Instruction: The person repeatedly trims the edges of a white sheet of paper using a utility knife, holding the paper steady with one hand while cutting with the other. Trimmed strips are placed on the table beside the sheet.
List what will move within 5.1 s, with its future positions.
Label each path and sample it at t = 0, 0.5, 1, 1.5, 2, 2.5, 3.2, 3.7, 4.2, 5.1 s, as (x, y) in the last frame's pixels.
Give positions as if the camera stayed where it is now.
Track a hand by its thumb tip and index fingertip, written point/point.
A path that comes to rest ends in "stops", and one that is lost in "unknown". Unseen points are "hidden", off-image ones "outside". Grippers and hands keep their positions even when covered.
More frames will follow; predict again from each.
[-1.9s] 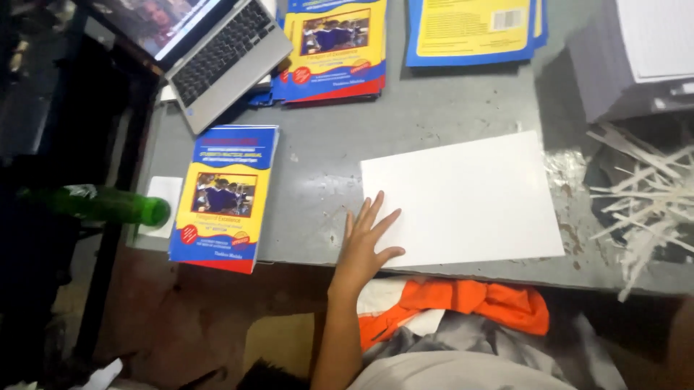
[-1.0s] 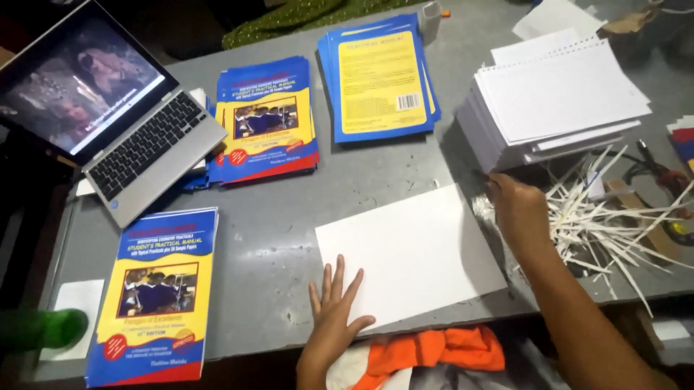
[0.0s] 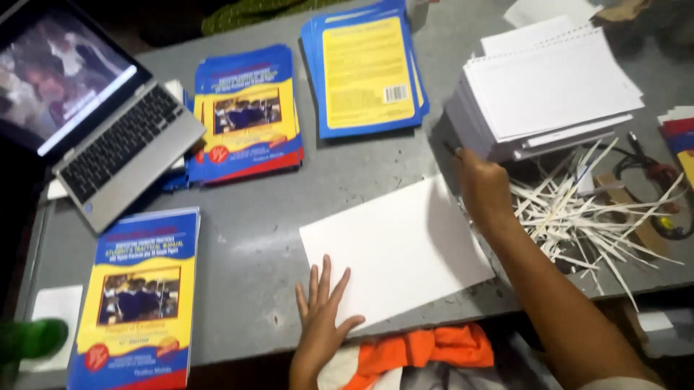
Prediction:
white sheet of paper: (397, 250) (397, 245) (396, 234) (394, 236) (392, 244) (399, 247) (400, 247) (398, 246) (399, 247) (404, 256)
utility knife: (454, 153) (673, 96) (563, 195) (480, 271) (415, 330) (406, 327) (408, 330) (402, 325) (395, 326) (411, 320)
left hand: (363, 318)/(349, 267) (365, 312)/(349, 263) (369, 304)/(345, 259) (347, 300)/(333, 267) (348, 315)/(338, 284) (356, 313)/(348, 285) (357, 313)/(346, 279) (355, 312)/(345, 278) (356, 313)/(345, 280) (400, 324)/(396, 310)
right hand: (463, 157)/(463, 152) (675, 126)/(647, 140) unknown

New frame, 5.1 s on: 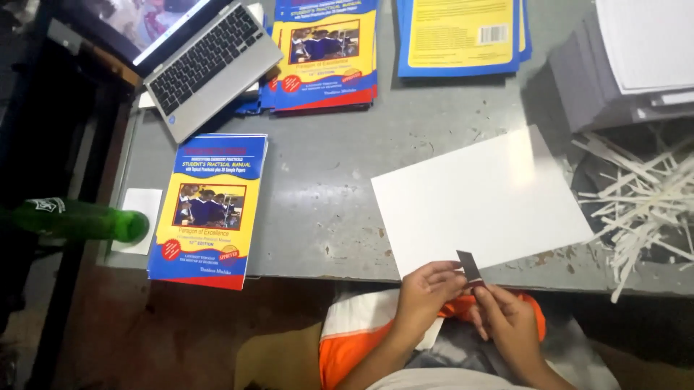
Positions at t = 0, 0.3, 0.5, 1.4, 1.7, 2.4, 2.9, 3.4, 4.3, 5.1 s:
white sheet of paper: (483, 207) (483, 207) (483, 207) (483, 207) (483, 207) (481, 211) (464, 217) (467, 219) (453, 217) (447, 211)
utility knife: (474, 280) (474, 281) (475, 280) outside outside outside (599, 147) (591, 143) (587, 176) (651, 179)
left hand: (463, 280)/(459, 267) (465, 280)/(463, 273) (464, 276)/(464, 275) outside outside (415, 262)/(407, 218) (399, 265)/(393, 220) (400, 266)/(394, 222) (390, 252)/(383, 217) (389, 253)/(379, 212)
right hand: (478, 292)/(466, 300) (478, 295)/(465, 296) (481, 294)/(467, 299) outside outside outside (592, 167)/(582, 164) (596, 160)/(586, 160) (591, 187)/(590, 172) (671, 185)/(646, 170)

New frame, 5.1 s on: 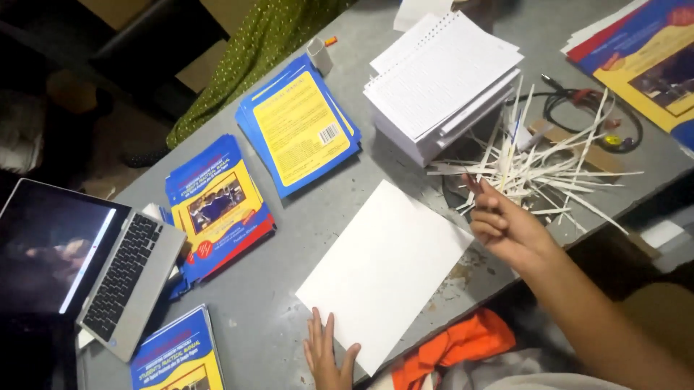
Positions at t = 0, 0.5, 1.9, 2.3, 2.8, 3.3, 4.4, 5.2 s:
utility knife: (473, 183) (441, 286) (437, 327) (441, 329) (434, 328) (437, 330) (445, 308) (560, 186)
left hand: (358, 343)/(329, 313) (358, 345)/(333, 314) (366, 353)/(337, 317) (365, 351)/(338, 317) (366, 353)/(338, 317) (365, 353)/(337, 318) (415, 330)/(421, 332) (416, 243)/(414, 232)
right hand: (486, 180)/(466, 179) (452, 289)/(450, 308) (443, 333)/(440, 341) (447, 337)/(445, 348) (438, 336)/(435, 345) (444, 335)/(442, 350) (456, 318)/(454, 327) (557, 197)/(548, 200)

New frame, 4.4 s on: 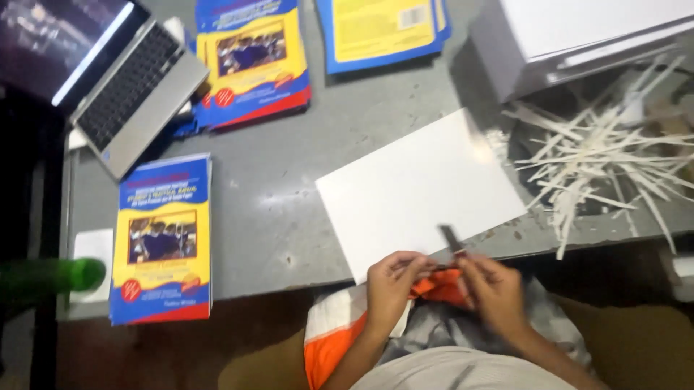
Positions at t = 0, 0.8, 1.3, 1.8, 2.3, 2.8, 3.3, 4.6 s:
white sheet of paper: (421, 197) (421, 197) (426, 187) (423, 184) stops
utility knife: (458, 250) (662, 179) (481, 221) (412, 273) (399, 275) (398, 272) (399, 276) (391, 275)
left hand: (425, 258)/(429, 262) (470, 176)/(474, 164) (370, 238)/(356, 208) (370, 236)/(352, 207) (370, 233)/(350, 211) stops
right hand: (466, 263)/(458, 270) (650, 189)/(636, 188) (485, 231)/(475, 238) (416, 283)/(415, 292) (403, 283)/(397, 292) (403, 280)/(398, 291) (402, 282)/(397, 296) (395, 282)/(390, 294)

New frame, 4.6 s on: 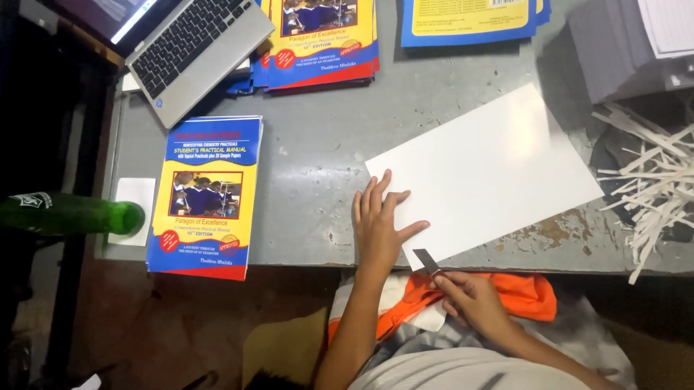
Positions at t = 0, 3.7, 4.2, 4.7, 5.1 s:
white sheet of paper: (484, 178) hidden hidden (451, 176) (476, 176)
utility knife: (435, 272) (577, 215) (579, 215) (576, 218) (588, 221)
right hand: (439, 280)/(431, 291) (570, 227)/(582, 214) (572, 227)/(580, 216) (569, 229)/(578, 216) (585, 231)/(598, 221)

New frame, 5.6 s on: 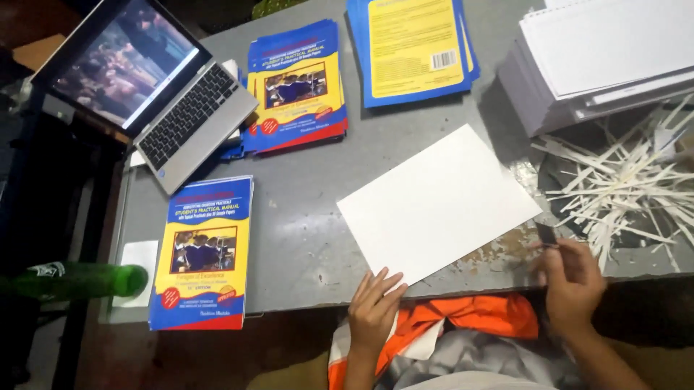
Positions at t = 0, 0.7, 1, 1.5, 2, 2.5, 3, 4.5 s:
utility knife: (550, 245) (445, 297) (444, 296) (439, 295) (444, 299) (438, 295) (438, 297) (432, 302)
left hand: (400, 291)/(406, 287) (392, 281)/(387, 259) (395, 280)/(394, 259) stops
right hand: (550, 252)/(549, 247) (450, 306)/(441, 309) (450, 305)/(442, 312) (444, 303)/(437, 312) (447, 308)/(438, 315) (441, 304)/(434, 313) (444, 305)/(437, 313) (435, 310)/(427, 319)

